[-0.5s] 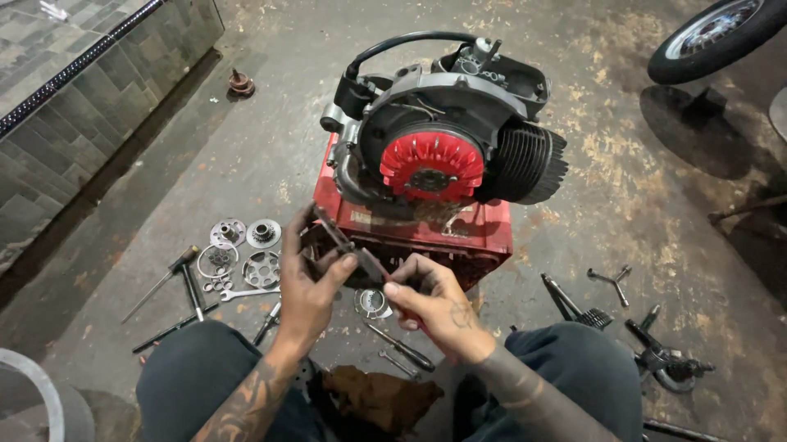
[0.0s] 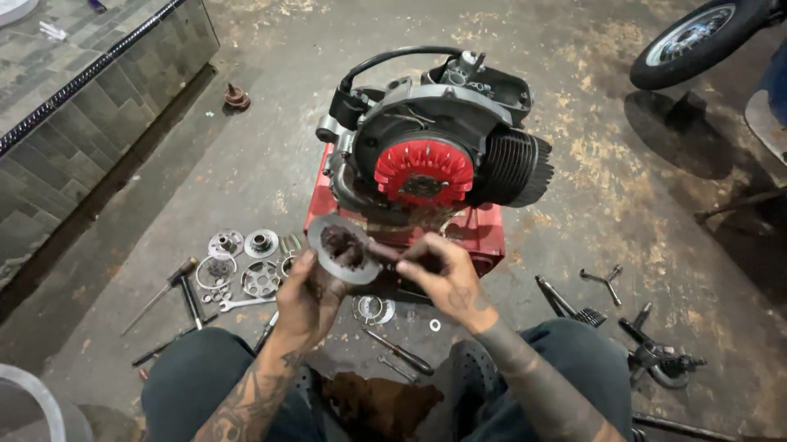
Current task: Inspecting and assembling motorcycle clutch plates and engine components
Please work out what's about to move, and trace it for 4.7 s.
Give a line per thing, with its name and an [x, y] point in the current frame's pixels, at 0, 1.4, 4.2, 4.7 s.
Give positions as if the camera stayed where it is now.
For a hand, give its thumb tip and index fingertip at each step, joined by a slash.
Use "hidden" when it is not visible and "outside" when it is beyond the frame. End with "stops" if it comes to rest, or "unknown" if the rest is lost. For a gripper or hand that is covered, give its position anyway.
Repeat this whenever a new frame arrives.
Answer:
round metal clutch plate with center gear: [342, 249] [314, 242] [307, 256] [300, 253]
small red-handled brush: [386, 253] [368, 281] hidden [475, 385]
left hand: [308, 255]/[328, 223] [335, 253]/[300, 206] [317, 272]/[305, 239] [330, 284]/[322, 264]
right hand: [397, 271]/[405, 263] [378, 296]/[385, 290] unknown

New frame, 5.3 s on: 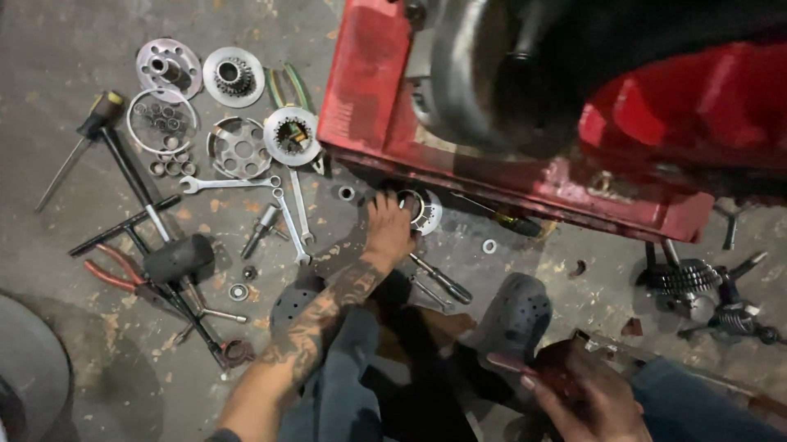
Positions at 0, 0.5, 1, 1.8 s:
small red-handled brush: [526, 372] [590, 376] [774, 429] [635, 425]
slotted metal clutch basket ring: [409, 205] [407, 227] [354, 415] outside
left hand: [409, 232]/[406, 197] [419, 256]/[398, 206] outside/[293, 342] outside
right hand: [533, 388]/[539, 364] [568, 388]/[576, 382] outside outside/[664, 417]

